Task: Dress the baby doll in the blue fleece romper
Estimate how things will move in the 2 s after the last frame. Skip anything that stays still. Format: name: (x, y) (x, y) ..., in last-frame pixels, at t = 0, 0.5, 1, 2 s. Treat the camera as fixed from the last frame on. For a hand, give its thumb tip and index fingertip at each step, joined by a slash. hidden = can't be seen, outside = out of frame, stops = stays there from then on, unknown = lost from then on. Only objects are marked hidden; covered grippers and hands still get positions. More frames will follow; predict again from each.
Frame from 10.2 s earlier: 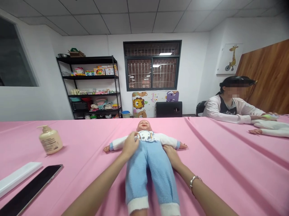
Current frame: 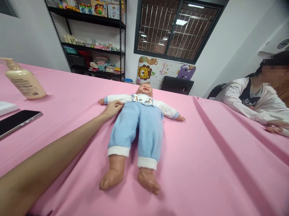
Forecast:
left hand: (122, 106)/(123, 105) (122, 106)/(123, 106) (120, 106)/(123, 105) (116, 101)/(116, 99)

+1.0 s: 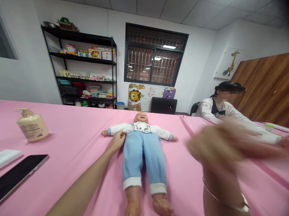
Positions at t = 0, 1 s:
left hand: (126, 135)/(128, 134) (121, 131)/(120, 129)
right hand: (161, 126)/(156, 131) (125, 185)/(130, 184)

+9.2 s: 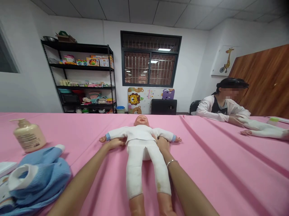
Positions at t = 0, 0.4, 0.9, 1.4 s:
left hand: (127, 141)/(128, 139) (122, 138)/(122, 143) (124, 143)/(126, 142) (126, 149)/(130, 142)
right hand: (155, 136)/(155, 138) (156, 145)/(156, 146) (161, 146)/(157, 139) (158, 146)/(155, 146)

